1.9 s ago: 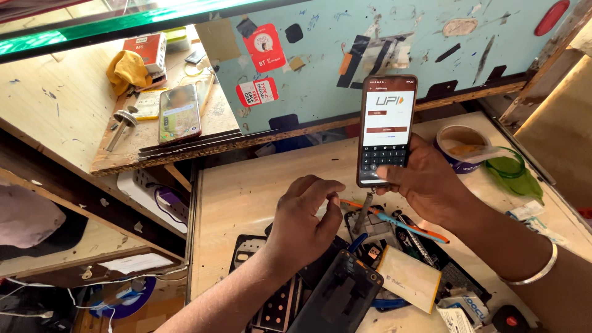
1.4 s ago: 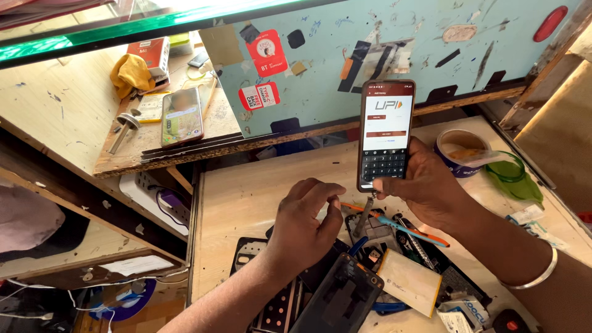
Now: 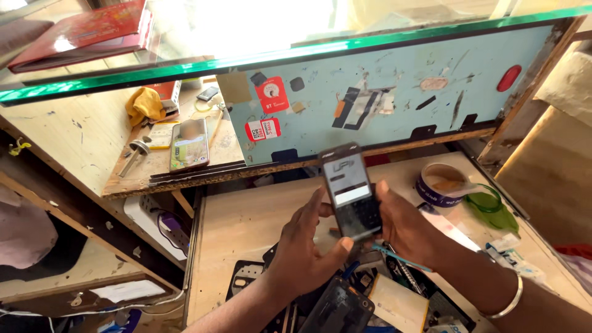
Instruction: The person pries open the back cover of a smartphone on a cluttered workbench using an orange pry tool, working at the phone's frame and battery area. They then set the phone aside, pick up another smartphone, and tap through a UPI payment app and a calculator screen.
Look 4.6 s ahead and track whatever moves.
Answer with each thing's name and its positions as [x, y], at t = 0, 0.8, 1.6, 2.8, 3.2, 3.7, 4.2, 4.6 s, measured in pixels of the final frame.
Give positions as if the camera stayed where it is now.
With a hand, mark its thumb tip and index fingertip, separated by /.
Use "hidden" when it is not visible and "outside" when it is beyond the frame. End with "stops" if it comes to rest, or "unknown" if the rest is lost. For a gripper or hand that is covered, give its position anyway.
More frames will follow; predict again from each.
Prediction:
smartphone with reddish case: [350, 193] [346, 204] [347, 204] [351, 200] [350, 200] [339, 203] [327, 203] [322, 201]
left hand: [344, 240]/[319, 187] [328, 221]/[314, 183] [327, 218]/[313, 178] [340, 225]/[313, 174] [338, 226]/[315, 175] [306, 208]/[325, 185] [270, 196]/[313, 185] [267, 191]/[311, 175]
right hand: [385, 183]/[348, 198] [388, 185]/[348, 190] [359, 238]/[347, 202] [393, 188]/[355, 193] [394, 185]/[352, 200] [390, 189]/[342, 200] [361, 254]/[365, 186] [360, 277]/[359, 228]

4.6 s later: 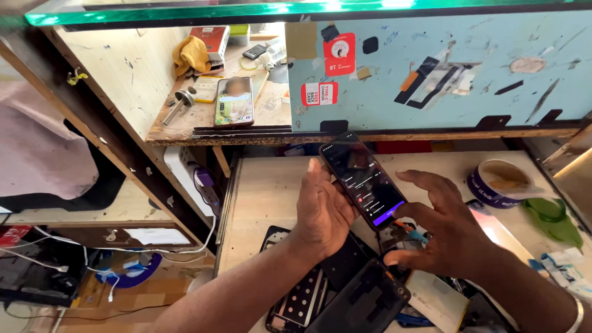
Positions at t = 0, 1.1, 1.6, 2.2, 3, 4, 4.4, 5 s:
left hand: [308, 162]/[354, 153] [312, 168]/[354, 156] [311, 167]/[353, 155] [307, 165]/[353, 156] [307, 162]/[358, 155] [322, 160]/[368, 162] [321, 160]/[367, 158] [320, 161]/[364, 153]
right hand: [389, 265]/[396, 216] [384, 275]/[388, 200] [386, 275]/[392, 206] [388, 274]/[402, 213] [382, 245]/[408, 185] [392, 231]/[421, 169] [395, 243]/[418, 182] [398, 249]/[416, 188]

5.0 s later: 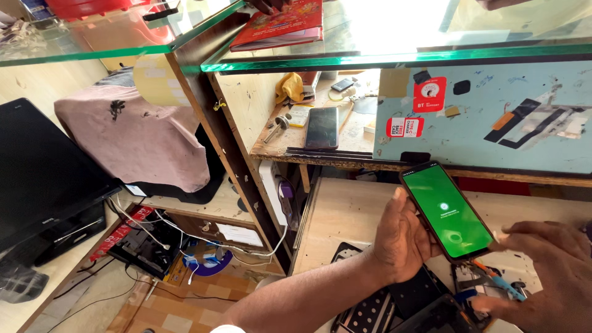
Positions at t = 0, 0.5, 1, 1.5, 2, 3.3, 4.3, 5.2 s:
smartphone with reddish case: [448, 211] [447, 212] [439, 208] [443, 213] [440, 209] [458, 232] [454, 227] [454, 224]
left hand: [396, 189]/[444, 187] [397, 192]/[446, 197] [385, 189]/[440, 195] [387, 192]/[441, 196] [389, 192]/[442, 194] [409, 205]/[459, 218] [406, 202]/[457, 212] [404, 201]/[453, 207]
right hand: [476, 298]/[506, 234] [466, 320]/[475, 228] [462, 327]/[479, 234] [463, 327]/[480, 228] outside/[478, 238] [468, 329]/[480, 229] [464, 331]/[475, 228] [464, 319]/[488, 220]

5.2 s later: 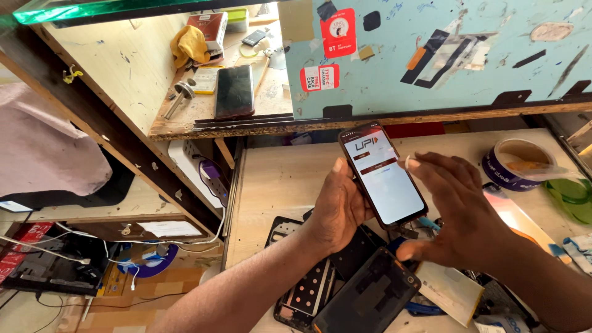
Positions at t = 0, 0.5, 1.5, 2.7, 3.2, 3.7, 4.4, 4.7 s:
smartphone with reddish case: [383, 174] [381, 174] [382, 173] [406, 200] [407, 198] [393, 188] [395, 191] [388, 184]
left hand: [334, 161]/[381, 158] [333, 161]/[382, 160] [333, 162]/[385, 160] [360, 179]/[408, 184] [360, 180]/[409, 186] [341, 169]/[390, 172] [344, 174]/[394, 178] [336, 170]/[386, 168]
right hand: [399, 262]/[412, 165] [408, 262]/[416, 165] [411, 269]/[419, 170] [408, 282]/[407, 166] [411, 284]/[412, 173] [408, 255]/[414, 166] [406, 270]/[418, 164] [407, 269]/[418, 168]

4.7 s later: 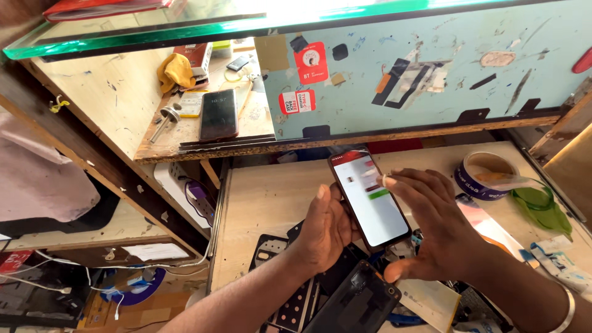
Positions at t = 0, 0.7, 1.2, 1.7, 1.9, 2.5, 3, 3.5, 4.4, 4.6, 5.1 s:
smartphone with reddish case: [370, 198] [372, 200] [126, 37] hidden hidden hidden [135, 21] [135, 21] hidden hidden hidden
dark phone display panel: [333, 270] [333, 270] [333, 270] [333, 270] [333, 270] [327, 249] [327, 224] [322, 230] [338, 249] [338, 252] [341, 249]
orange and blue pry tool: [401, 230] [401, 230] [401, 230] [398, 228] [397, 227] [394, 224] [383, 227] [397, 203] [377, 229] [371, 231] [402, 196]
left hand: [318, 186]/[367, 183] [318, 190]/[367, 183] outside/[124, 24] [153, 81]/[213, 67] [316, 231]/[292, 199] [319, 240]/[300, 204] [303, 187]/[303, 181] [300, 192]/[305, 193] [336, 228]/[346, 214] [333, 228]/[342, 215] [337, 232]/[343, 207]
right hand: [390, 280]/[394, 182] [398, 257]/[414, 163] [386, 222]/[405, 159] [366, 235]/[368, 190] [378, 230]/[373, 216] [393, 240]/[380, 216] [375, 233]/[373, 223] [389, 204]/[391, 202] [374, 238]/[359, 221] [363, 233]/[362, 223] [383, 203]/[383, 194]

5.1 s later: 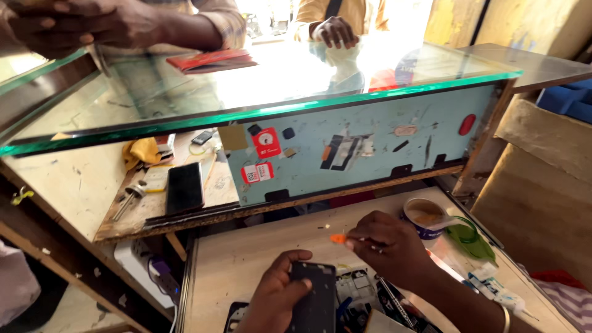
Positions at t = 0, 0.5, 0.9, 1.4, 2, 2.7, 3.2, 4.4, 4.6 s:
dark phone display panel: [313, 305] [329, 320] [321, 302] [335, 322] [316, 313] [318, 311] [303, 302] [309, 324] [308, 323]
orange and blue pry tool: [358, 243] [340, 281] [345, 273] [338, 286] [350, 272] [346, 272] [349, 266] hidden hidden
left hand: [308, 288]/[311, 261] [322, 300]/[326, 277] [319, 296]/[324, 274] [327, 305]/[332, 283] [315, 299]/[319, 277] [317, 293]/[320, 269] [302, 283]/[305, 261] [311, 287]/[315, 267] [310, 286]/[313, 264]
right hand: [346, 252]/[344, 244] [331, 284]/[330, 276] [332, 284]/[329, 276] [335, 287]/[332, 278] [340, 284]/[335, 275] [336, 281]/[333, 273] [340, 275]/[336, 267] outside unknown

